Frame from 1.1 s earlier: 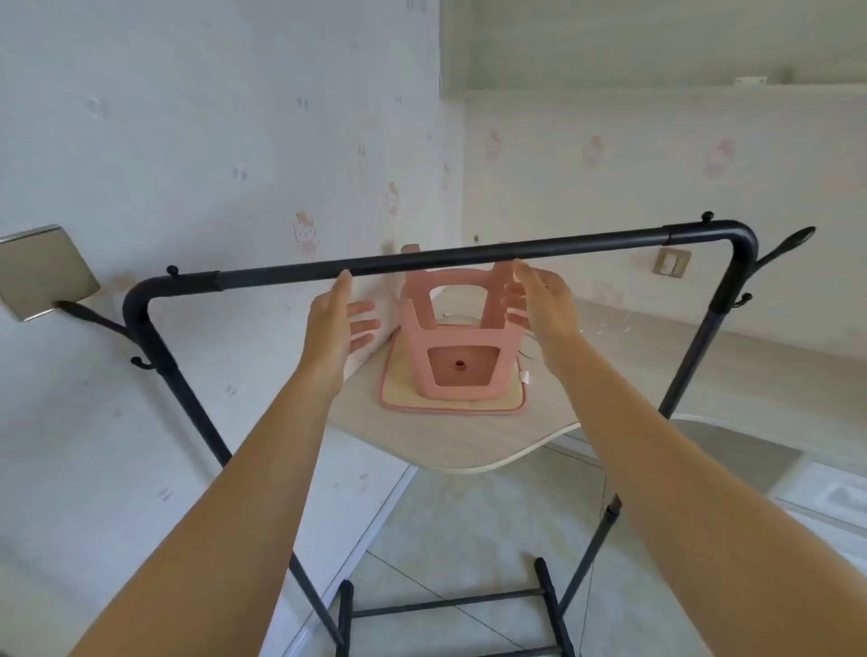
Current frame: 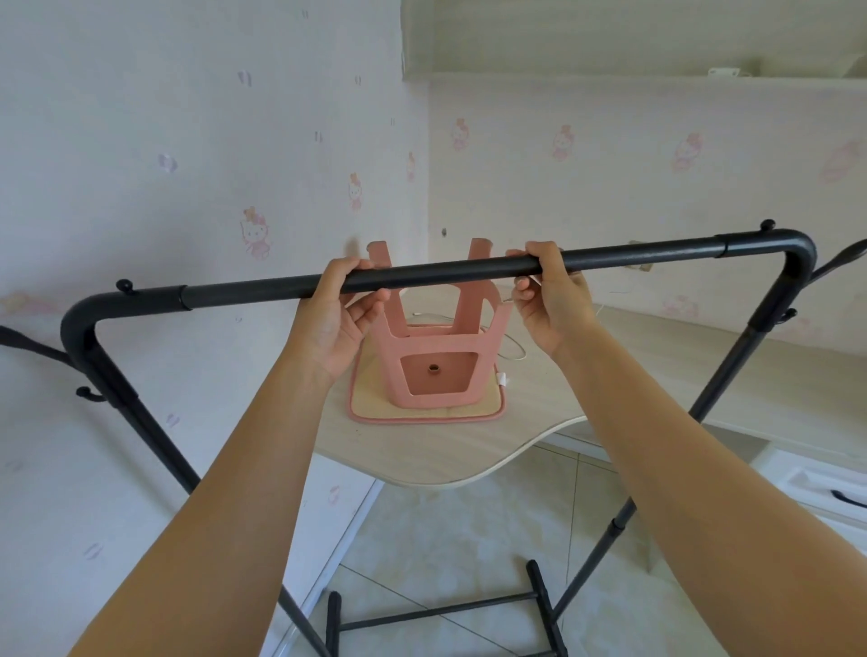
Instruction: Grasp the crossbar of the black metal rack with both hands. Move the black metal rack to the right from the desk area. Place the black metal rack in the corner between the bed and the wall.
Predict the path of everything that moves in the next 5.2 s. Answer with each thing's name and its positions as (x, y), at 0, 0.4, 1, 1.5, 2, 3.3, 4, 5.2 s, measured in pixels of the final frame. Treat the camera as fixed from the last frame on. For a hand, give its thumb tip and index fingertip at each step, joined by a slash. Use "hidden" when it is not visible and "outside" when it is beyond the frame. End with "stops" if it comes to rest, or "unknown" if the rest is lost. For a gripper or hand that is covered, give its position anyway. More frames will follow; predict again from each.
black metal clothes rack: (447, 272) (516, 276) (663, 296) (805, 324) outside hidden hidden hidden
left hand: (362, 258)/(371, 268) (432, 260)/(440, 271) (574, 268)/(572, 283) (690, 285)/(689, 303) (866, 318)/(858, 335) outside unknown
right hand: (520, 247)/(522, 258) (595, 255)/(604, 267) (773, 281)/(792, 303) outside outside unknown

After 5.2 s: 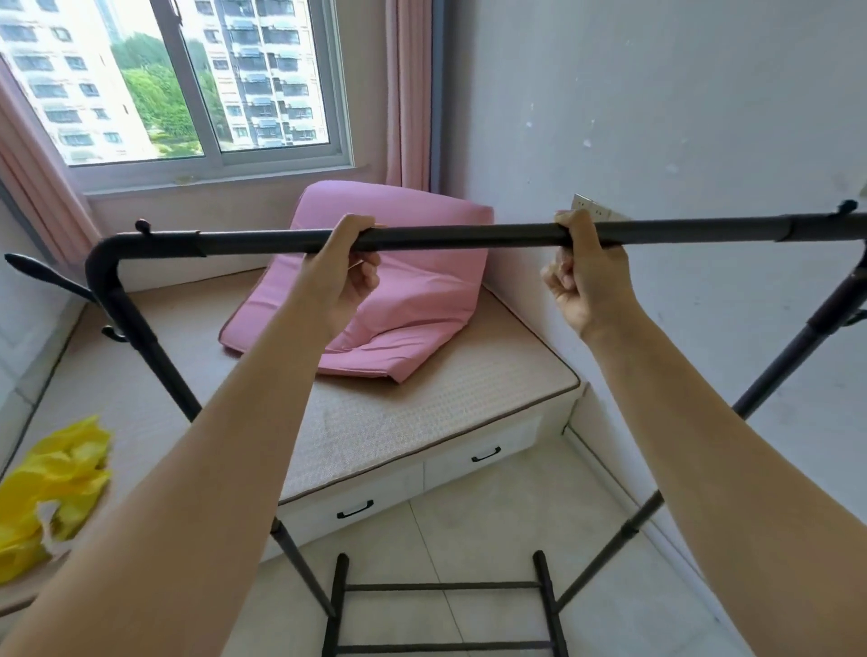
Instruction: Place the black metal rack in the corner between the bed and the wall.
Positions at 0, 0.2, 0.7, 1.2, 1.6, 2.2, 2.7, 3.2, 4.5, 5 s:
black metal clothes rack: (477, 236) (538, 226) (642, 218) (699, 207) (759, 202) (863, 206) outside outside outside outside
left hand: (374, 220)/(374, 233) (441, 210)/(439, 222) (552, 195)/(552, 203) (614, 181)/(608, 191) (678, 177)/(679, 184) (769, 174)/(772, 182) (811, 172)/(816, 181) (823, 167)/(825, 174) (829, 164)/(827, 171) (834, 161)/(833, 170)
right hand: (551, 218)/(565, 239) (615, 211)/(633, 234) (720, 210)/(739, 234) (778, 203)/(794, 230) (851, 207)/(861, 233) outside outside outside outside outside

